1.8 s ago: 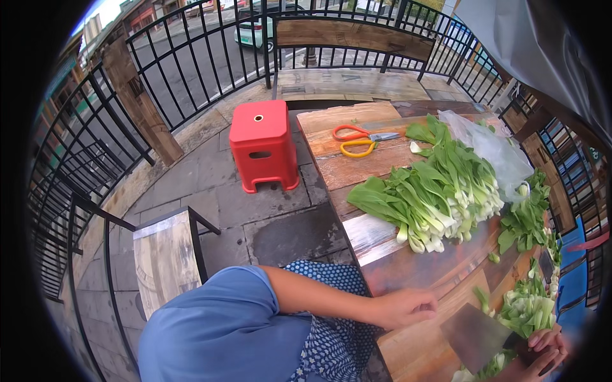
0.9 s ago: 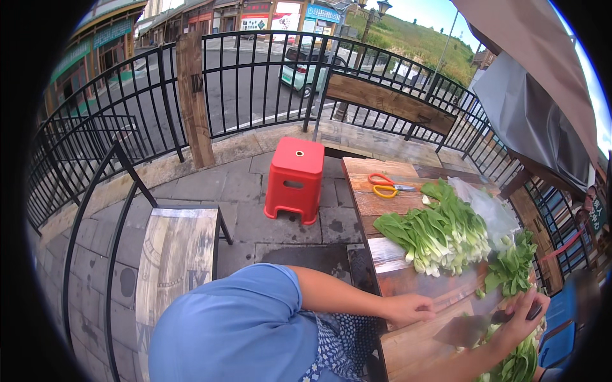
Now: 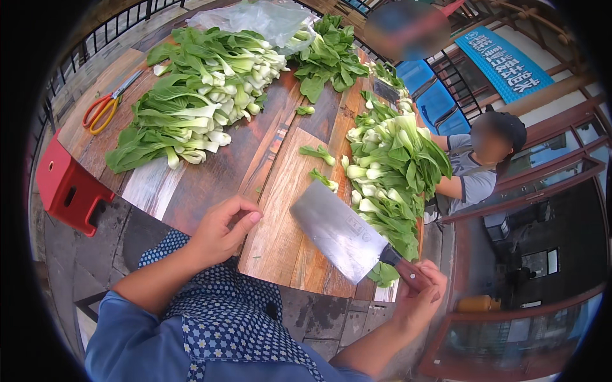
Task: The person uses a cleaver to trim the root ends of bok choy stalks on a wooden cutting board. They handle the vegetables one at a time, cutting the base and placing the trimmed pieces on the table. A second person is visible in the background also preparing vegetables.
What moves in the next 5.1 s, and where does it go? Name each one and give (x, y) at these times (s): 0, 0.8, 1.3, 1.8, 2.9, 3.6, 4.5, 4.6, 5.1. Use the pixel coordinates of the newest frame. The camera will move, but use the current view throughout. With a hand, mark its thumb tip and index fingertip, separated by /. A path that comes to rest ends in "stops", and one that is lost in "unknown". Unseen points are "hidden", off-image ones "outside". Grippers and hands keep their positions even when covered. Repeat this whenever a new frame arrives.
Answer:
steel cleaver with dark wooden handle: (341, 232) (306, 241) (452, 261) (439, 257) (431, 251) (432, 252) (446, 251) (446, 242) (339, 231)
bok choy stalk with folded leaves: hidden hidden hidden (370, 233) (347, 165) (327, 119) (284, 251) (286, 250) (296, 247)
left hand: (254, 218)/(256, 215) (262, 209)/(267, 198) (349, 233)/(369, 225) (361, 222)/(372, 219) (340, 135)/(346, 122) (305, 90)/(308, 75) (251, 229)/(260, 212) (253, 242)/(269, 231) (272, 241)/(286, 229)
right hand: (435, 289)/(426, 269) (339, 305)/(344, 288) (383, 271)/(389, 272) (371, 267)/(374, 269) (371, 263)/(373, 265) (374, 265)/(374, 266) (386, 270)/(387, 269) (382, 275)/(390, 269) (359, 311)/(375, 283)

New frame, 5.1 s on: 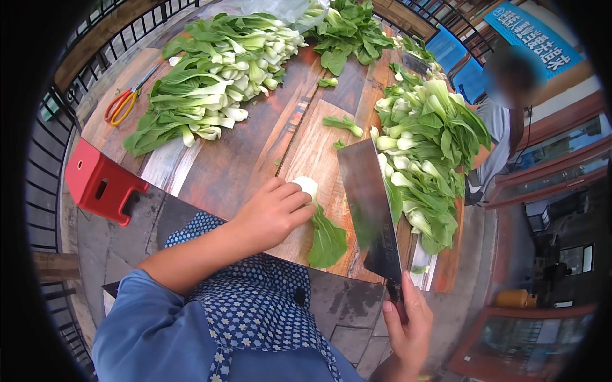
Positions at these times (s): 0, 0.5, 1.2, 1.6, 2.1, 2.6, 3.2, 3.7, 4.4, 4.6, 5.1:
steel cleaver with dark wooden handle: (370, 210) (343, 221) (345, 220) (339, 213) (334, 214) (330, 212) (329, 208) (338, 231) (353, 243) (363, 256) (381, 285)
bok choy stalk with folded leaves: (322, 227) (321, 228) (333, 215) (328, 224) (332, 223) (333, 223) (330, 222) (331, 226) stops
left hand: (297, 220)/(311, 207) (295, 216)/(306, 205) (291, 203)/(302, 194) (288, 210)/(298, 200) (291, 210)/(299, 200) (292, 210)/(300, 198) (291, 209)/(300, 198) (294, 214)/(302, 203) (297, 208)/(307, 199) stops
right hand: (387, 303)/(407, 272) (378, 317)/(384, 281) (383, 309)/(385, 278) (383, 302)/(382, 268) (381, 302)/(377, 265) (379, 301)/(372, 260) (381, 297)/(370, 251) (392, 319)/(377, 277) (401, 325)/(392, 289) (406, 331)/(399, 297) (414, 357)/(413, 326)

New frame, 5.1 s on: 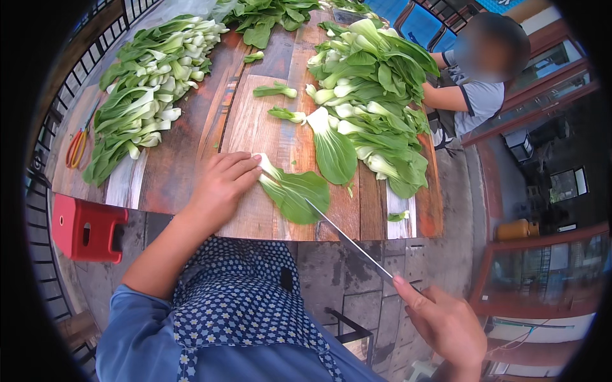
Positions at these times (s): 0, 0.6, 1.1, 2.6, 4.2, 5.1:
steel cleaver with dark wooden handle: (350, 241) (370, 199) (336, 128) (331, 124) (325, 123) hidden
bok choy stalk with folded leaves: (290, 190) (290, 183) (293, 179) (248, 134) (235, 145) (152, 98)
left hand: (245, 184)/(257, 169) (246, 178)/(250, 170) (252, 183)/(252, 172) (189, 137)/(213, 136) (211, 168)/(205, 148) (160, 104)/(150, 109)
right hand: (412, 313)/(398, 279) (393, 283)/(408, 249) (332, 216)/(350, 183) (331, 204)/(356, 175) (328, 203)/(351, 173) unknown

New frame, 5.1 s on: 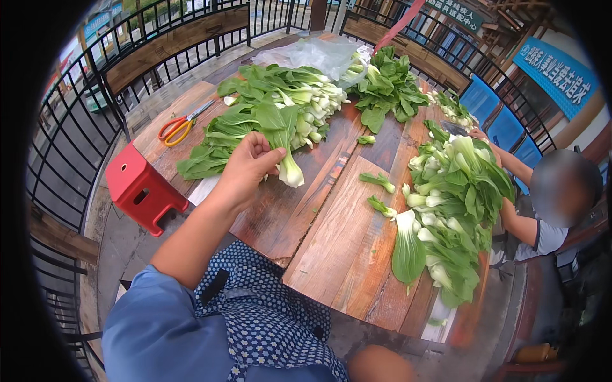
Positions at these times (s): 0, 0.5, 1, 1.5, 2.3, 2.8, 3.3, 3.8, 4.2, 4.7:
steel cleaver with dark wooden handle: hidden hidden hidden outside (481, 319) (480, 312) (483, 308) (486, 296) (439, 243) (363, 270)
bok choy stalk with folded leaves: (279, 138) (266, 85) stops
bok choy stalk with broad oval leaf: (407, 248) (407, 248) (407, 248) (407, 248) (405, 256) (409, 256) (379, 257) (349, 271) (349, 270) (344, 274)
left hand: (286, 149)/(274, 147) (280, 131)/(286, 130) (276, 192)/(281, 176) (327, 217)/(337, 198) (403, 223)/(403, 216) (411, 228)/(411, 219) (363, 215)/(360, 215) (322, 250)/(335, 240) (314, 258)/(334, 244) (316, 256)/(333, 243)

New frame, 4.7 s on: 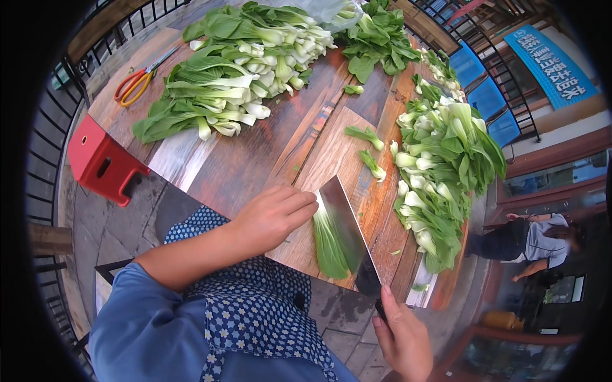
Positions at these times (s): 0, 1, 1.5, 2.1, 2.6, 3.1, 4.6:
steel cleaver with dark wooden handle: (350, 237) (340, 227) (340, 231) (351, 264) (356, 272) (363, 287) (416, 216)
left hand: (295, 222)/(315, 206) (297, 220)/(312, 207) (297, 216)/(311, 205) (296, 213)/(316, 205) (302, 219)/(324, 206) (302, 220)/(324, 206) (304, 210)/(322, 196)
right hand: (377, 322)/(384, 287) (373, 320)/(370, 279) (376, 325)/(369, 280) (391, 363)/(380, 325) (388, 359)/(383, 323) (389, 367)/(388, 334) (391, 291)/(421, 266)

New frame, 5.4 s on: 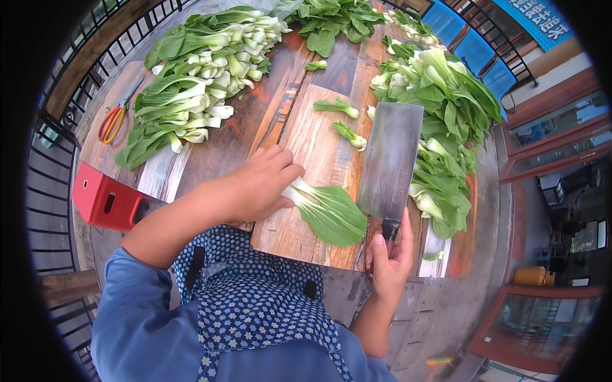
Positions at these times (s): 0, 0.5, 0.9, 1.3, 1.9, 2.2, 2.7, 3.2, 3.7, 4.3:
steel cleaver with dark wooden handle: (390, 162) (391, 163) (391, 164) (391, 162) (428, 165) (425, 166) (487, 233) (480, 226) (478, 224) (359, 195)
bok choy stalk with broad oval leaf: (327, 210) (326, 217) (327, 209) (333, 194) (208, 31) (164, 94) stops
slender bok choy stalk: hidden hidden hidden hidden hidden hidden (411, 168) (411, 168) (414, 173) (314, 228)
left hand: (288, 204)/(302, 176) (287, 208)/(306, 186) (283, 203)/(294, 190) (285, 200)/(297, 187) (207, 92)/(218, 81) (212, 116)/(241, 125) (293, 166)/(300, 146) (365, 151)/(380, 142) (387, 158)/(393, 153) (276, 216)/(292, 202)
right hand: (375, 237)/(402, 209) (375, 239)/(402, 212) (373, 239)/(400, 212) (375, 239)/(402, 213) (393, 233)/(425, 218) (390, 236)/(424, 219) (414, 243)/(439, 242) (416, 240)/(424, 245) (412, 240)/(422, 243) (391, 292)/(407, 253)

